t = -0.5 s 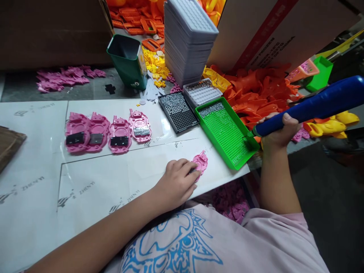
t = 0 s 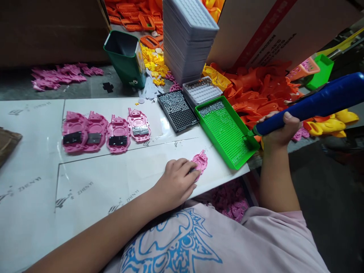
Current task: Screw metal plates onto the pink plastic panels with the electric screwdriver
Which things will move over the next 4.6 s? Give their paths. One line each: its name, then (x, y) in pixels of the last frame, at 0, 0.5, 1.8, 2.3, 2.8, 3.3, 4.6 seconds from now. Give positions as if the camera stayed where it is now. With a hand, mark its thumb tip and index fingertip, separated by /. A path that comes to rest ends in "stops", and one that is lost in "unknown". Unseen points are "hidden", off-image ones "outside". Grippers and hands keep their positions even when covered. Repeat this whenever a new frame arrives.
blue electric screwdriver: hidden (316, 110) (261, 140) (254, 154) (252, 158) (255, 151) (302, 127)
left hand: (194, 182)/(200, 173) (195, 183)/(201, 173) (197, 183)/(202, 174) (197, 174)/(198, 166) (194, 174)/(193, 175) (201, 184)/(195, 170) (194, 180)/(200, 173)

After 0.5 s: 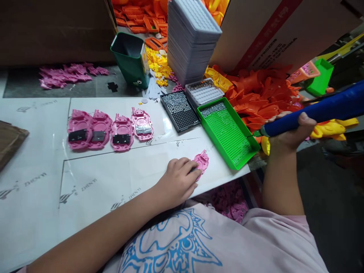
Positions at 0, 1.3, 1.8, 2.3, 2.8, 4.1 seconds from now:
blue electric screwdriver: (316, 113) (262, 139) (256, 153) (254, 156) (256, 150) (301, 128)
left hand: (196, 182)/(201, 173) (198, 183)/(203, 173) (198, 173)/(199, 166) (196, 174)/(194, 175) (201, 184)/(196, 169) (195, 179)/(201, 173)
right hand: (311, 117)/(295, 119) (250, 149)/(241, 130) (274, 169)/(254, 126) (271, 180)/(252, 137) (266, 164)/(258, 129) (283, 134)/(271, 126)

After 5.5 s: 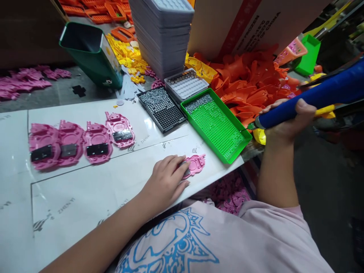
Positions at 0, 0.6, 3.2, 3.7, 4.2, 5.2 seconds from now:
blue electric screwdriver: (313, 99) (264, 137) hidden hidden (301, 142) (312, 95)
pink plastic panel with black plate: (44, 146) (44, 146) outside (9, 152) (72, 152) (142, 154)
pink plastic panel with grey plate: (70, 143) (70, 143) (60, 146) (65, 143) (107, 154) (167, 161)
pink plastic panel with black plate: (97, 143) (97, 143) (97, 143) (100, 147) (130, 169) (179, 181)
pink plastic panel with shiny dark plate: (120, 130) (120, 130) (120, 130) (120, 136) (149, 160) (195, 178)
left hand: (186, 179)/(189, 165) (186, 177)/(189, 165) (65, 152)/(50, 134) (110, 134)/(76, 121) (141, 159)/(126, 138) (182, 173)/(177, 155)
right hand: (301, 104)/(290, 108) (254, 151)/(242, 138) unknown

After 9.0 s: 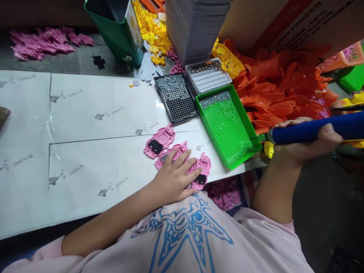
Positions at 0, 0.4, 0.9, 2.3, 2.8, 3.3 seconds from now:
blue electric screwdriver: hidden (289, 159) (277, 157) hidden hidden hidden
pink plastic panel with shiny dark plate: (201, 172) (201, 172) (202, 172) (206, 188) (206, 188) hidden
left hand: (198, 190)/(201, 171) (198, 189)/(201, 170) (198, 190)/(201, 170) (189, 190)/(191, 172) (190, 179)/(198, 174) (201, 190)/(210, 186)

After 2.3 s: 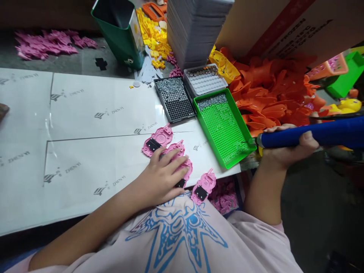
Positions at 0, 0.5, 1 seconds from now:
pink plastic panel with black plate: (183, 171) (190, 162) (190, 163)
left hand: (186, 189)/(189, 171) (187, 178)/(195, 173) (198, 189)/(207, 185)

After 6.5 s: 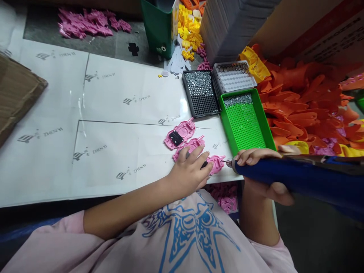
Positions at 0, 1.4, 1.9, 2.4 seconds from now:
blue electric screwdriver: (301, 177) hidden hidden outside
pink plastic panel with black plate: (179, 134) (179, 133) (192, 135) (203, 133)
pink plastic panel with grey plate: (189, 149) (193, 153) (202, 156) (209, 152)
left hand: (208, 174)/(212, 165) (205, 177)/(197, 142) (206, 172)/(201, 143) (211, 167)/(213, 145)

